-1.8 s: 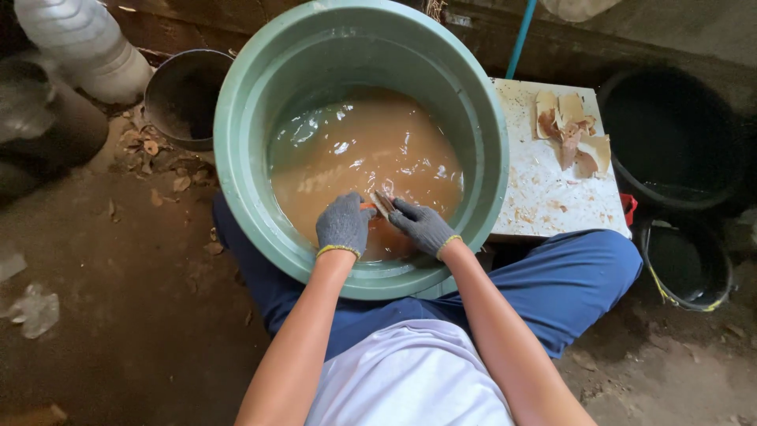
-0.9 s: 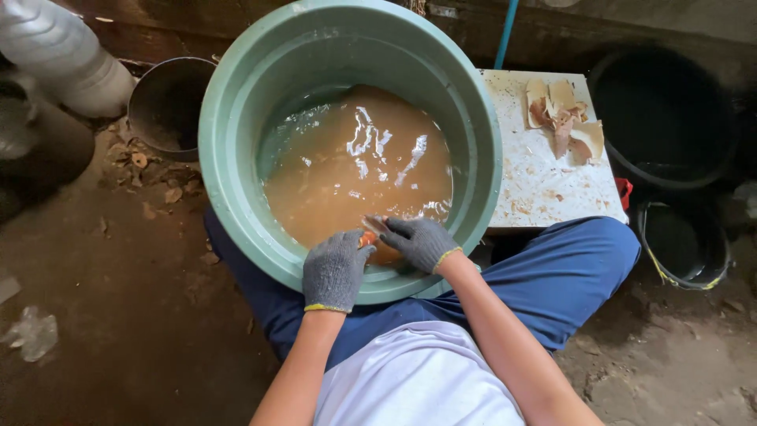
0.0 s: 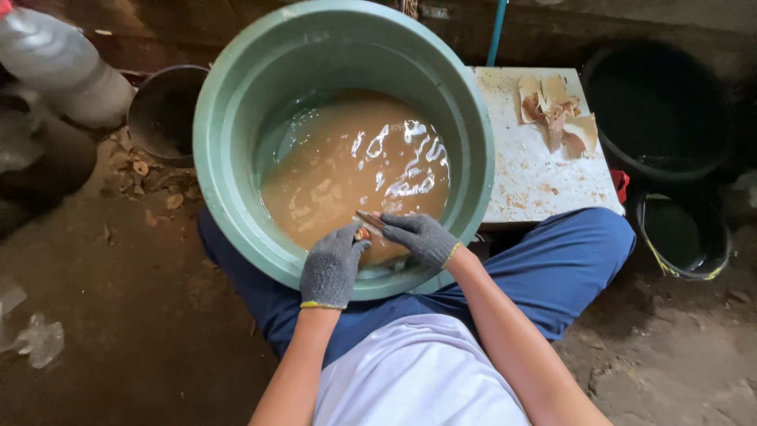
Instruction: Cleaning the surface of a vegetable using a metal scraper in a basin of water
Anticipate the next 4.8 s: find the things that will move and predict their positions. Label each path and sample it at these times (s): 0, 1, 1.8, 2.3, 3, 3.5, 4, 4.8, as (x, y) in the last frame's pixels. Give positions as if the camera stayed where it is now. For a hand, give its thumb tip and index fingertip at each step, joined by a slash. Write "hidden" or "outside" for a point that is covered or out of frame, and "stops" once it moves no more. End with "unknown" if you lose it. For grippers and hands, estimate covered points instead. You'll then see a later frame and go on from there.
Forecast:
left hand: (370, 247)/(359, 223) (375, 248)/(356, 236) (376, 250)/(354, 243) (377, 248)/(349, 245) stops

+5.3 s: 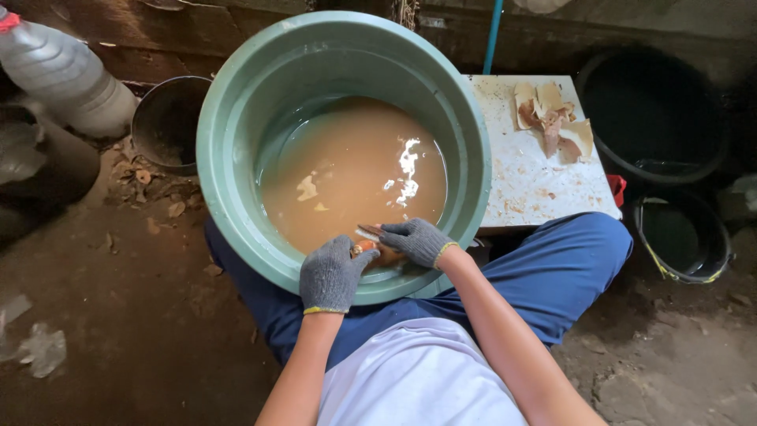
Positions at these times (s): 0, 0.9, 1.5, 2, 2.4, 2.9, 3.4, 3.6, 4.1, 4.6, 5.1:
metal scraper: (371, 232) (372, 232) (372, 232) (370, 232) (370, 233) (371, 235) (370, 234) (373, 232) (382, 217) stops
right hand: (380, 239)/(380, 233) (380, 239)/(381, 235) (375, 238)/(382, 232) (378, 240)/(380, 234) (377, 238)/(380, 233) (377, 241)/(380, 236) (378, 241)/(380, 236) (383, 235)/(383, 230) (388, 229)/(393, 222) (391, 227)/(399, 213) (385, 231)/(395, 214)

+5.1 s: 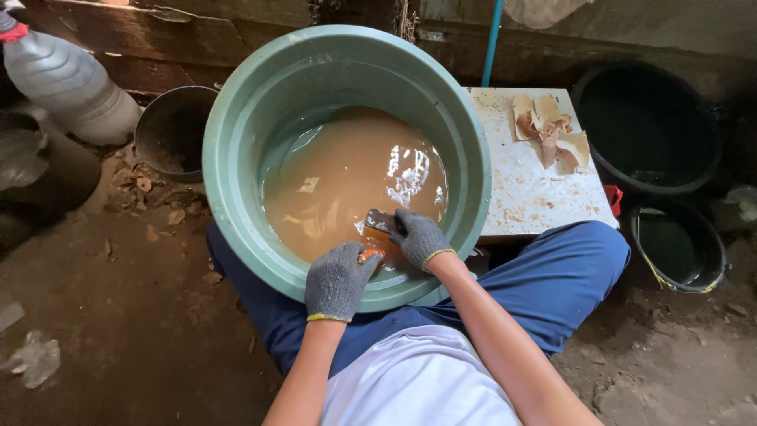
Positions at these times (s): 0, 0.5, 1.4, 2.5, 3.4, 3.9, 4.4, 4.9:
left hand: (380, 259)/(361, 251) (380, 258)/(361, 251) (380, 255)/(363, 248) (373, 258)/(364, 245) (356, 252)/(369, 240) (355, 250)/(370, 238) (361, 250)/(370, 240) (372, 252)/(366, 244)
right hand: (387, 236)/(397, 220) (387, 239)/(393, 219) (387, 228)/(394, 226) (385, 241)/(390, 238) (392, 222)/(404, 228) (379, 244)/(387, 242) (381, 244)/(398, 242) (379, 243)/(388, 244)

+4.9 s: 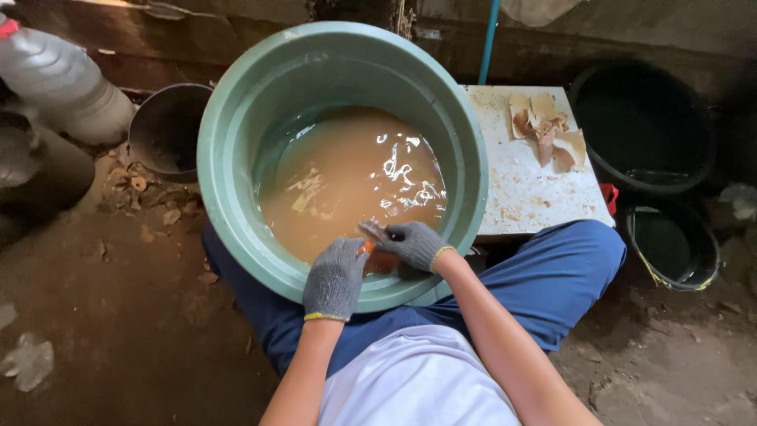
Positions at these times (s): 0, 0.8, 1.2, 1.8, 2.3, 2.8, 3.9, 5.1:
long orange root vegetable: (368, 247) (374, 253) (385, 243) (383, 210) (353, 182) (381, 213) (388, 211) (392, 207)
metal scraper: (374, 231) (384, 229) (395, 211) (406, 177) (398, 184) (381, 202) (405, 177) (414, 170)
left hand: (369, 254)/(363, 246) (373, 267)/(369, 256) (383, 249)/(375, 254) (375, 232)/(363, 245) (351, 206)/(335, 225) (388, 240)/(369, 254) stops
right hand: (376, 245)/(385, 245) (383, 240)/(402, 240) (393, 224)/(407, 227) (411, 197)/(421, 179) (400, 203)/(410, 195) (390, 223)/(390, 196) (408, 199)/(417, 180) (413, 190)/(423, 173)

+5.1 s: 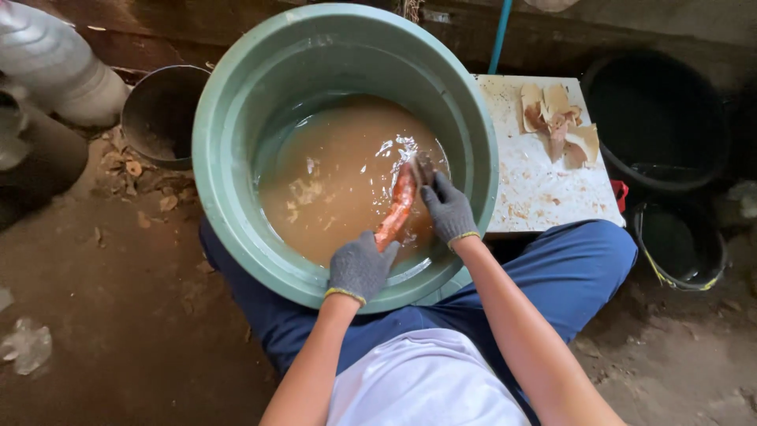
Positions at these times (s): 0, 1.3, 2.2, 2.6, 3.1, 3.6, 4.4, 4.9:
long orange root vegetable: (399, 208) (394, 215) (371, 194) (363, 196) (384, 206) (384, 220) (396, 213) (391, 229)
metal scraper: (422, 169) (419, 177) (397, 202) (396, 203) (427, 165) stops
left hand: (398, 244)/(373, 252) (392, 249)/(371, 256) (377, 230)/(364, 247) (368, 224)/(366, 249) (383, 233)/(370, 248) (383, 238)/(368, 227) (388, 224)/(374, 218) (385, 241)/(372, 238)
right hand: (421, 191)/(432, 172) (421, 200)/(430, 179) (407, 212)/(411, 196) (406, 214)/(413, 200) (426, 185)/(441, 169) stops

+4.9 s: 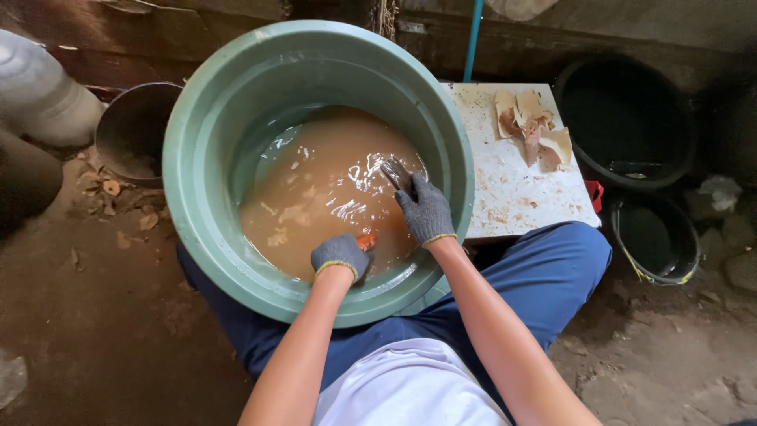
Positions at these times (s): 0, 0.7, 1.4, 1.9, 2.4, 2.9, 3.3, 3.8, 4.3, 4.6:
long orange root vegetable: (367, 240) (336, 224) (351, 232) (353, 234) (346, 233) (345, 237) (344, 237) (354, 230) stops
metal scraper: (396, 175) (383, 202) (386, 196) (384, 203) (366, 225) (374, 209) (373, 207) (396, 194) (390, 199) (390, 199)
left hand: (361, 252)/(348, 250) (334, 264)/(306, 263) (351, 269)/(324, 269) (348, 270)/(326, 260) stops
right hand: (396, 195)/(410, 177) (394, 216)/(402, 202) (385, 219)/(399, 205) (378, 225)/(394, 208) (374, 252)/(381, 220) (373, 238)/(387, 212) (371, 238)/(386, 208) (388, 212)/(402, 210) (384, 220)/(400, 204) (384, 221)/(399, 206)

